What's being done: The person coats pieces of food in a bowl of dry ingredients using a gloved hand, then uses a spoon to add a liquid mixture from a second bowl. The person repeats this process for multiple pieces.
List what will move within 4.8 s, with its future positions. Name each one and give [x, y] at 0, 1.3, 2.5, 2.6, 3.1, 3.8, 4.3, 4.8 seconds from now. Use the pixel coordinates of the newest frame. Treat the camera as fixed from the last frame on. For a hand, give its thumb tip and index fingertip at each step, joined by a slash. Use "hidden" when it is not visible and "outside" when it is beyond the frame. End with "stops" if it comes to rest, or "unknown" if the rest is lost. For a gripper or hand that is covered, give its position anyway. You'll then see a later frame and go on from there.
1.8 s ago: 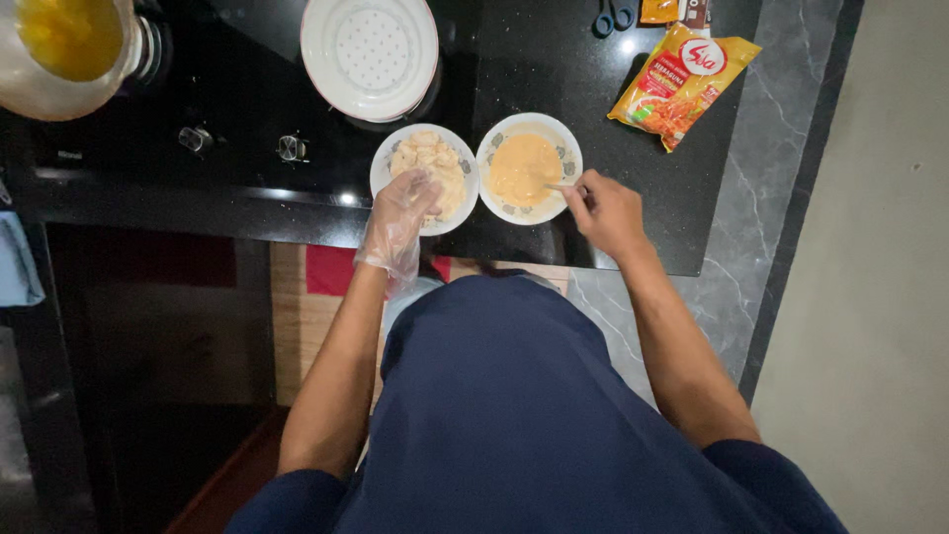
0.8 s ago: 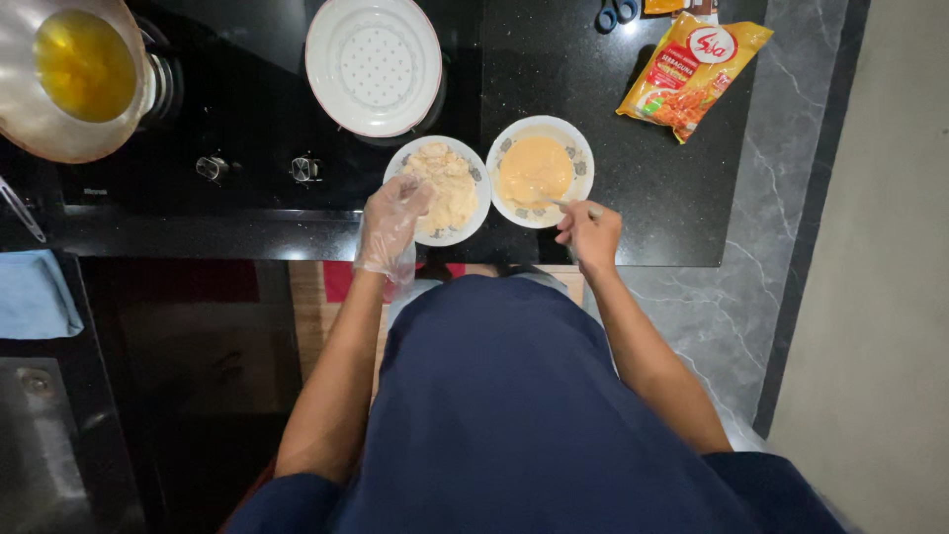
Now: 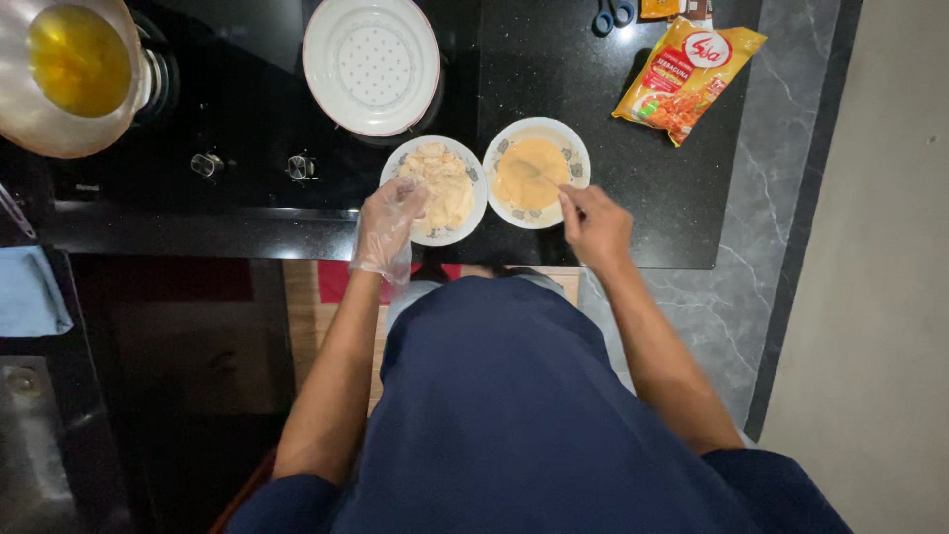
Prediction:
metal spoon: [555, 184] [564, 183] [565, 204] [567, 202] [569, 184] [575, 171] [587, 174] [561, 200]
right hand: [563, 197]/[563, 189] [581, 184]/[575, 190] [584, 197]/[575, 210] [588, 198]/[580, 209] [587, 189]/[588, 189] [587, 164]/[582, 175] [604, 170]/[595, 179] [573, 194]/[571, 205]

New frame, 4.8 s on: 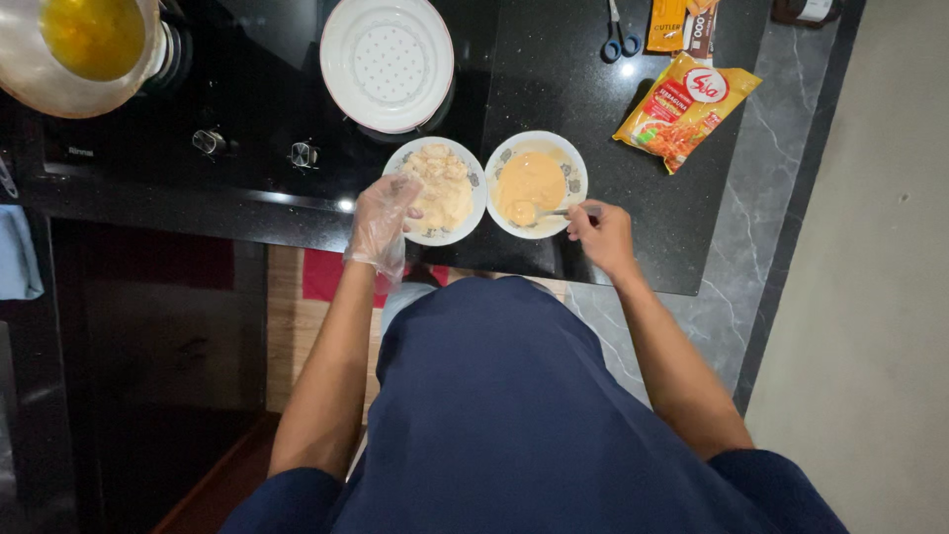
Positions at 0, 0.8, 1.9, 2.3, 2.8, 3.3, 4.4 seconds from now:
metal spoon: [560, 214] [548, 201] [564, 219] [575, 204] [478, 205] [506, 199] [572, 213]
batter-coated food piece: [522, 214] hidden [522, 221] [524, 203] [445, 216] [437, 219] [437, 219]
right hand: [572, 209]/[570, 220] [550, 200]/[556, 203] [583, 214]/[577, 223] [592, 201]/[584, 214] [483, 203]/[488, 204] [525, 196]/[525, 205] [587, 210]/[579, 221]

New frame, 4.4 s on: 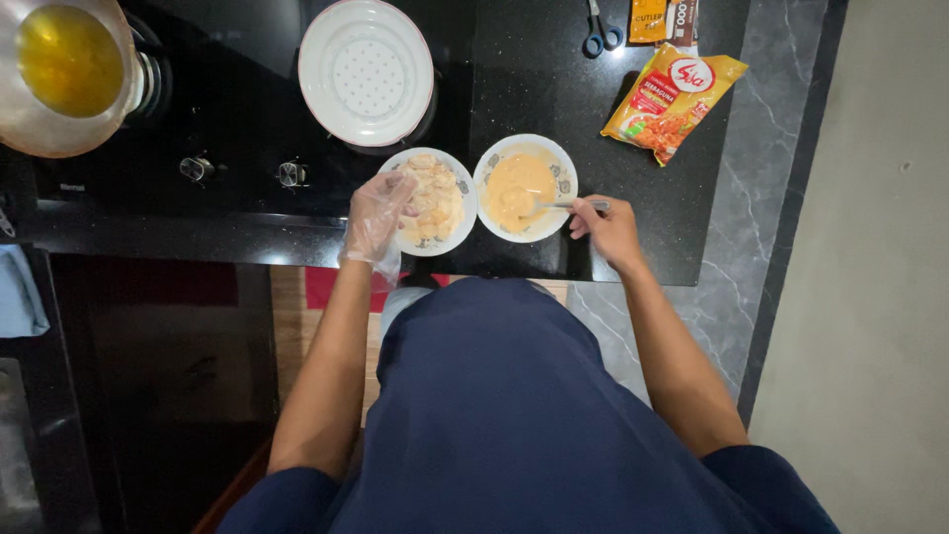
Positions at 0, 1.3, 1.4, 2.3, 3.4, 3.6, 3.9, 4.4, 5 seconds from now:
metal spoon: [564, 205] [544, 213] [542, 214] [529, 209] [486, 183] [483, 186] [493, 185] [563, 186] [569, 193]
batter-coated food piece: hidden hidden hidden hidden [460, 184] [453, 188] [446, 201] stops
left hand: [414, 180]/[410, 178] [412, 179]/[408, 177] [411, 180]/[409, 179] [411, 183]/[404, 179] [391, 192]/[391, 189] [394, 193]/[394, 191] [395, 191]/[394, 190] [394, 190]/[392, 188] [415, 215]/[411, 206]
right hand: [578, 201]/[571, 212] [554, 221]/[556, 218] [550, 224]/[553, 222] [537, 220]/[539, 217] [499, 188]/[503, 185] [491, 194]/[496, 192] [507, 191]/[510, 188] [585, 185]/[585, 193] [583, 197]/[587, 195]

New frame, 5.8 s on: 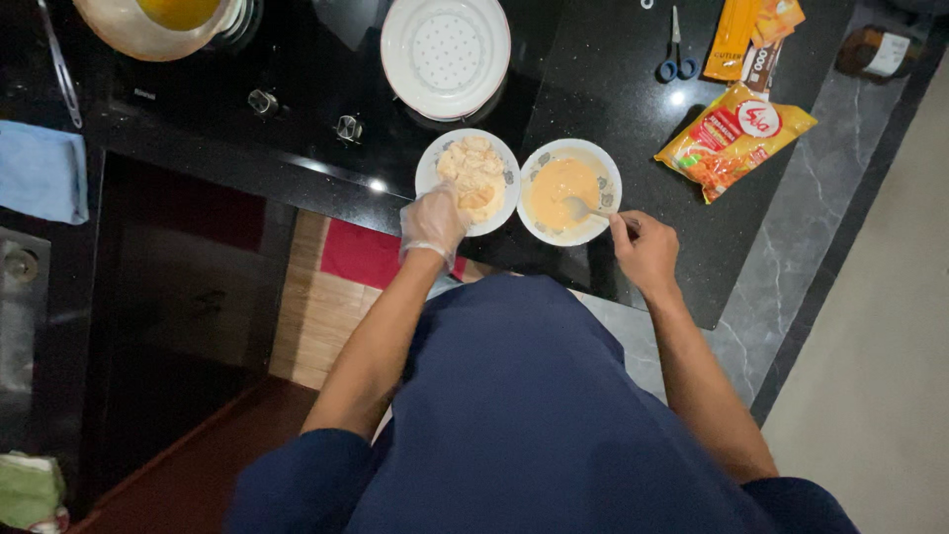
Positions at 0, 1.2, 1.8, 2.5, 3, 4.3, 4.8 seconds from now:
left hand: [460, 209]/[450, 198] [473, 215]/[449, 198] [492, 203]/[480, 189] [483, 200]/[478, 187] [473, 210]/[485, 190] [482, 196]/[487, 183] [478, 212]/[482, 203]

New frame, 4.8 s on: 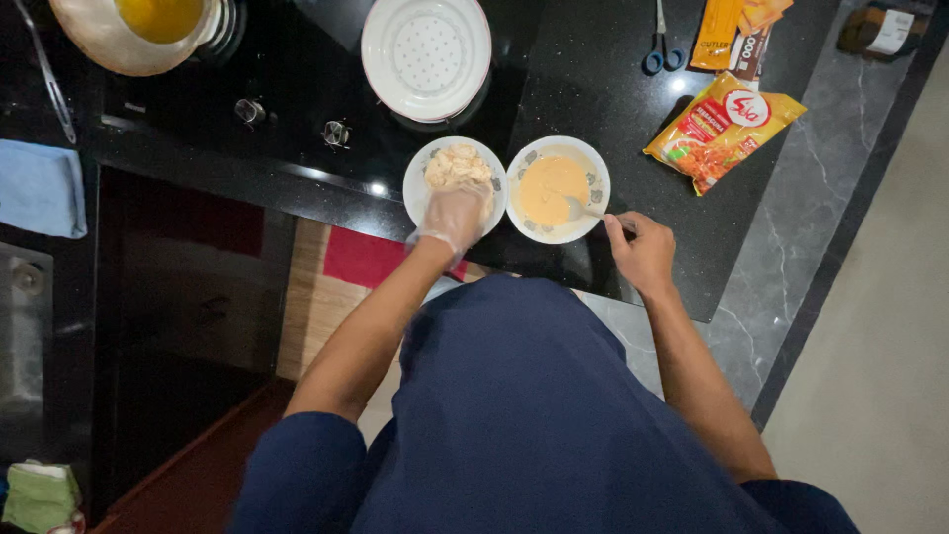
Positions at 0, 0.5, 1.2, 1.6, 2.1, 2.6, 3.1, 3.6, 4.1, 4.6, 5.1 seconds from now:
left hand: [468, 213]/[472, 203] [475, 203]/[475, 203] [461, 220]/[460, 209] [468, 216]/[477, 215] [459, 207]/[460, 203] [471, 201]/[464, 206] [439, 189]/[441, 195] [453, 218]/[437, 212] [454, 209]/[451, 205] [461, 211]/[448, 192] [445, 212]/[440, 206]

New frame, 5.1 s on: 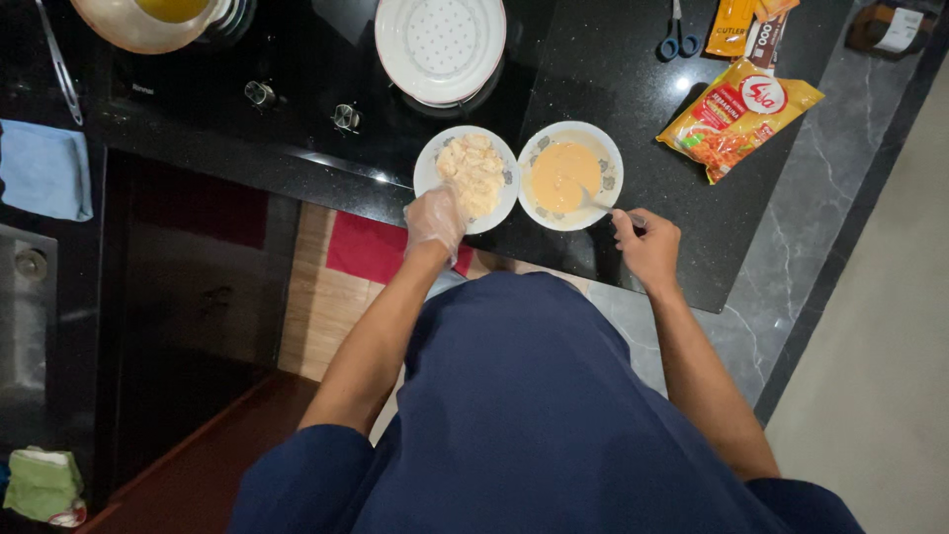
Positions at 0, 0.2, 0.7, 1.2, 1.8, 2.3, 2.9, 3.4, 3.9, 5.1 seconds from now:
left hand: [450, 204]/[445, 198] [451, 198]/[448, 193] [466, 199]/[465, 191] [471, 201]/[471, 200] [471, 186]/[470, 182] [479, 194]/[486, 188] [461, 203]/[450, 191] [453, 199]/[437, 198] [469, 179]/[446, 166] [443, 191]/[433, 181]
right hand: [617, 212]/[617, 219] [618, 212]/[616, 218] [615, 213]/[616, 221] [618, 213]/[618, 222] [618, 211]/[620, 221] [618, 210]/[620, 220] [619, 210]/[620, 218] [619, 210]/[620, 218] [620, 213]/[620, 224] [502, 149]/[500, 147]

